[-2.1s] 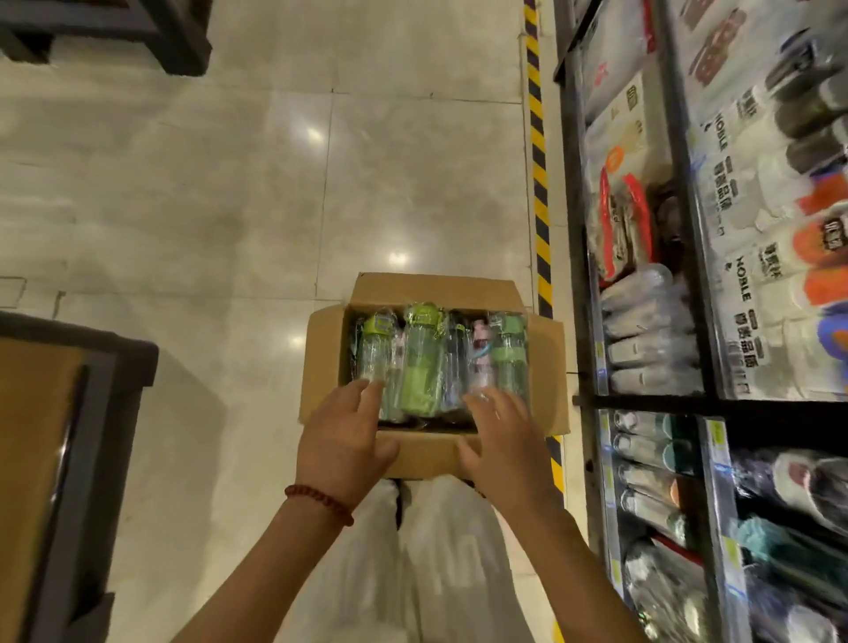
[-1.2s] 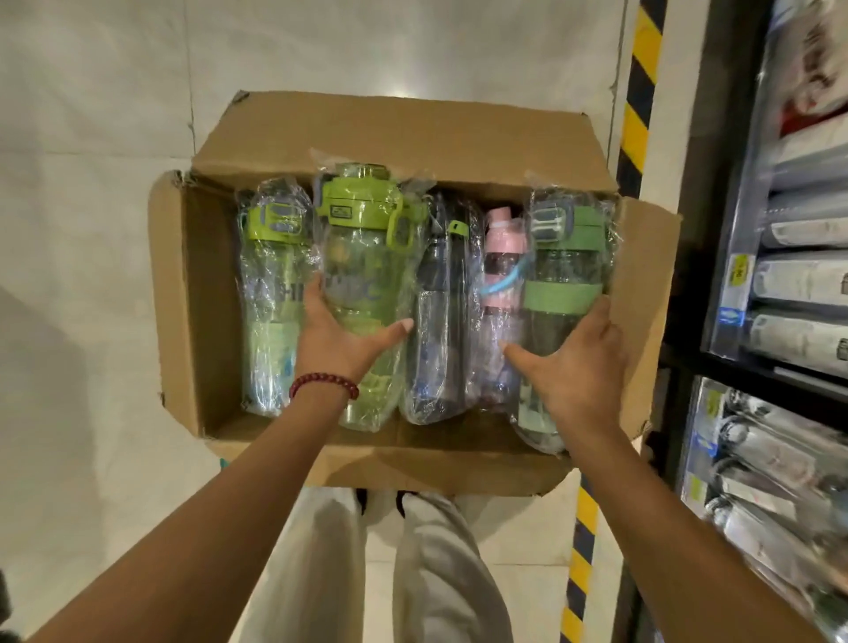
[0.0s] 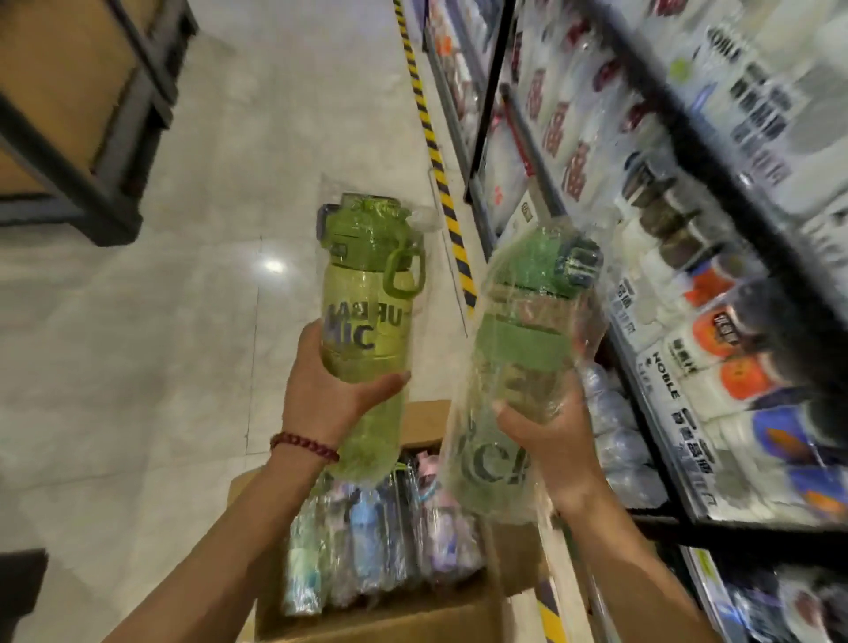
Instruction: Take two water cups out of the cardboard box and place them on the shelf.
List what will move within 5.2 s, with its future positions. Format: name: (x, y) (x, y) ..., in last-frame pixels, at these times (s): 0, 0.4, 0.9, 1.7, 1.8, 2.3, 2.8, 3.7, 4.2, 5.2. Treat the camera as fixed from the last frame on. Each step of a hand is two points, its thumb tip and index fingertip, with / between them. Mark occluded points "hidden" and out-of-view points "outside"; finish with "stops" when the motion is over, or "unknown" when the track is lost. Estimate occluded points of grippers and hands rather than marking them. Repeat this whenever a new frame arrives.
lime green bottle with loop handle: (367, 334) outside hidden hidden hidden hidden hidden hidden hidden hidden
pale green bottle with green band: (519, 371) outside hidden hidden hidden hidden hidden hidden hidden hidden
left hand: (411, 378)/(352, 326) (787, 128)/outside unknown
right hand: (491, 410)/(522, 347) outside unknown

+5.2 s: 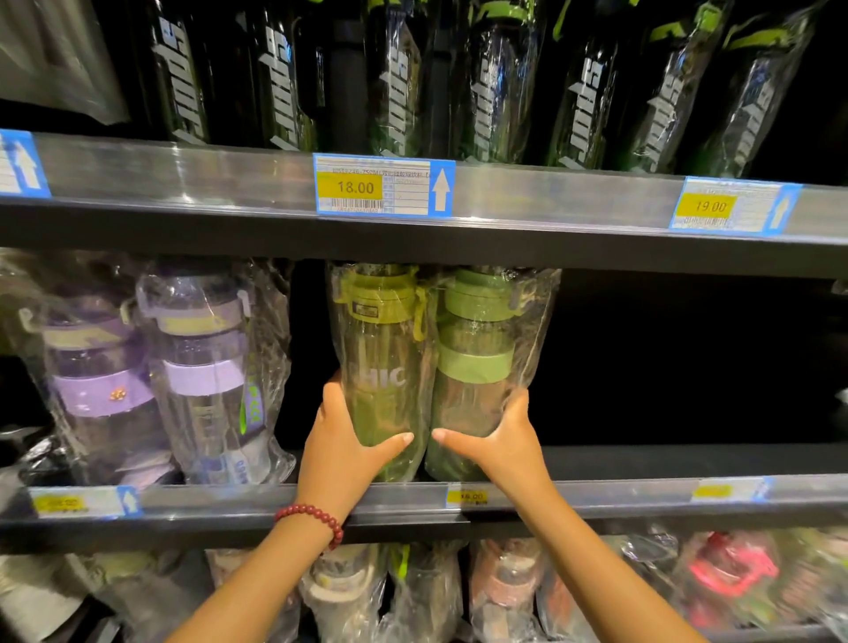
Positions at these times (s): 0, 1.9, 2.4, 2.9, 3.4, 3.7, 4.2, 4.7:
lime green bottle with loop handle: (382, 371) (370, 339) stops
pale green bottle with green band: (474, 374) (449, 340) stops
left hand: (413, 430)/(356, 398) (384, 411)/(336, 357) (396, 431)/(355, 402) outside outside outside unknown
right hand: (431, 428)/(503, 377) (422, 402)/(460, 360) (460, 438)/(482, 392) outside outside outside unknown

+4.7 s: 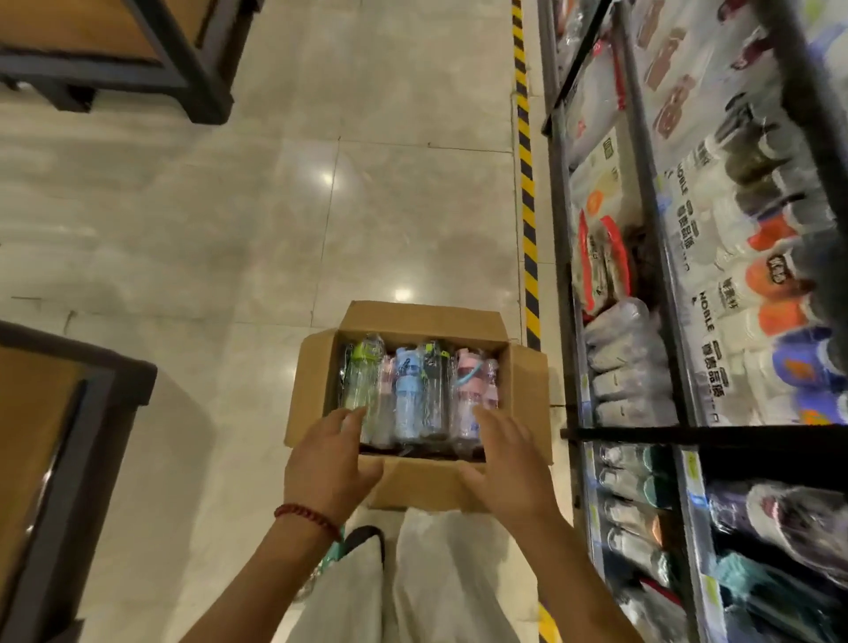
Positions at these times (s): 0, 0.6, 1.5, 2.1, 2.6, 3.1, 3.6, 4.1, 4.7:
lime green bottle with blue label: (360, 382) (363, 383) (366, 376) (386, 203) (506, 38) (603, 272) outside hidden hidden
black bottle with lime latch: (435, 390) (434, 391) (440, 383) (522, 263) (734, 182) (764, 491) outside hidden hidden
left hand: (387, 450)/(368, 397) (376, 404)/(353, 383) (381, 387)/(355, 371) (438, 224)/(381, 183) (559, 10)/outside (649, 370)/(639, 212) unknown
right hand: (458, 450)/(471, 393) (420, 401)/(437, 370) (411, 381)/(453, 354) (478, 265)/(556, 217) (694, 183)/outside (673, 511)/outside unknown

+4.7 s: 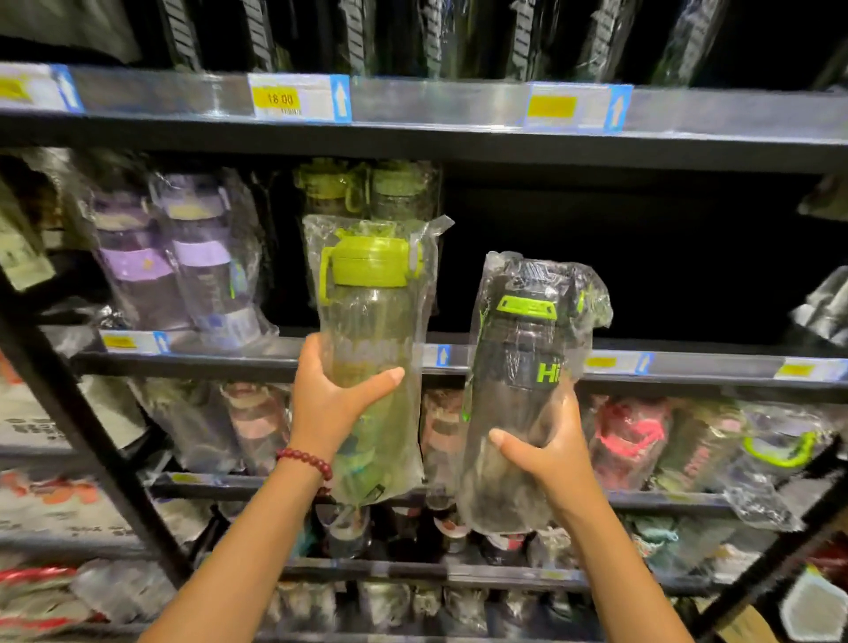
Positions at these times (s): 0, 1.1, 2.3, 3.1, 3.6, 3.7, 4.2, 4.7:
lime green bottle with blue label: (371, 361) (324, 246) (321, 244) (301, 247) stops
black bottle with lime latch: (525, 394) (463, 270) (462, 268) (406, 267) (408, 266) (404, 265) (396, 261) (393, 258)
left hand: (411, 374)/(359, 334) (342, 253)/(333, 239) (361, 280)/(320, 254) (340, 286)/(300, 250) (342, 316)/(305, 278) (339, 315)/(301, 282) (335, 315)/(298, 274) (334, 314)/(289, 272)
right hand: (486, 437)/(554, 357) (440, 279)/(469, 252) (438, 288)/(465, 258) (389, 315)/(416, 276) (367, 319)/(412, 292) (365, 320)/(410, 298) (365, 317)/(406, 302) (367, 313)/(405, 287)

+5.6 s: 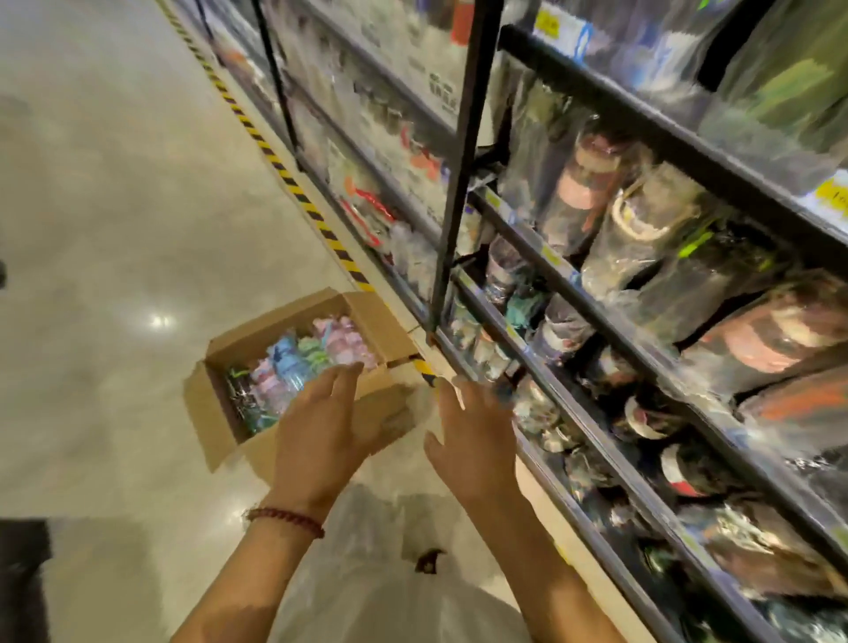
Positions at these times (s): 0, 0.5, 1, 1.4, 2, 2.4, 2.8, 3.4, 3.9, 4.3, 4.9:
blue bottle with gray handle: (292, 366) (292, 366) (292, 366) (292, 366) (292, 366) (292, 367) (288, 356) (221, 214) (183, 85) (173, 66) (318, 163)
pink bottle with blue handle: (338, 345) (338, 345) (338, 345) (338, 345) (338, 345) (339, 347) (323, 338) (298, 200) (309, 92) (329, 84) (500, 303)
left hand: (397, 417)/(364, 371) (219, 437)/(193, 385) (203, 377)/(182, 339) (247, 330)/(223, 310) (299, 366)/(281, 366) (309, 368)/(287, 379) (298, 352)/(282, 361) (244, 224)/(223, 216) (206, 96)/(202, 84) (191, 90)/(199, 60) (309, 182)/(356, 166)
right hand: (427, 459)/(440, 404) (253, 427)/(251, 375) (236, 370)/(235, 326) (279, 327)/(271, 301) (330, 348)/(338, 338) (328, 360)/(349, 345) (311, 350)/(331, 335) (278, 230)/(298, 215) (279, 118)/(298, 97) (265, 90)/(352, 85) (437, 310)/(521, 293)

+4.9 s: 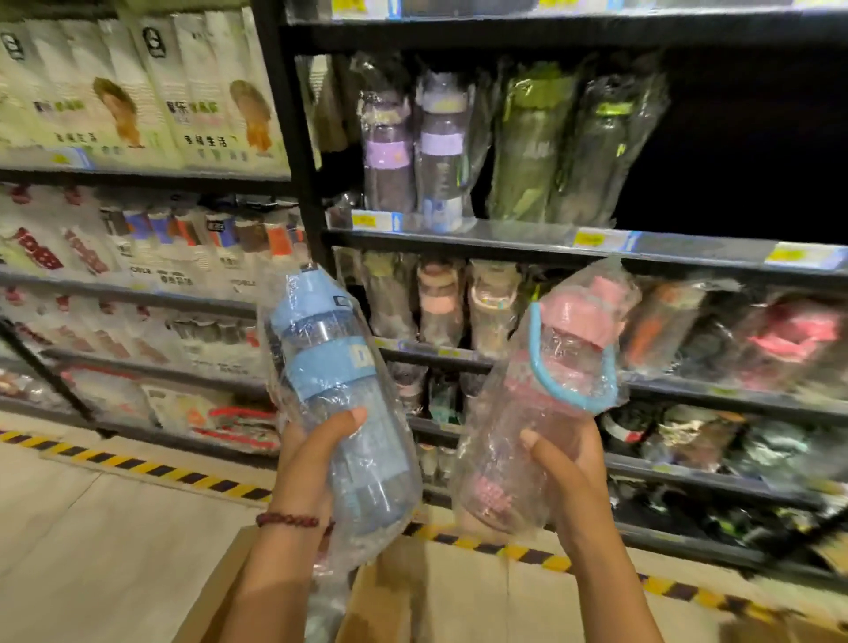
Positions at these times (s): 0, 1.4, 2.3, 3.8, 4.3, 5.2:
blue bottle with gray handle: (344, 402) (737, 188) (710, 157) (709, 166) (720, 169) (715, 164)
pink bottle with blue handle: (546, 402) outside (837, 168) (804, 173) (817, 172) (818, 171)
left hand: (370, 419)/(354, 384) (776, 206)/(717, 180) (735, 171)/(726, 159) (740, 201)/(679, 185) (747, 201)/(702, 185) (743, 196)/(689, 153)
right hand: (522, 437)/(543, 387) outside (841, 160)/(833, 165) (778, 207)/(800, 175) (771, 216)/(808, 174) (780, 211)/(838, 175)

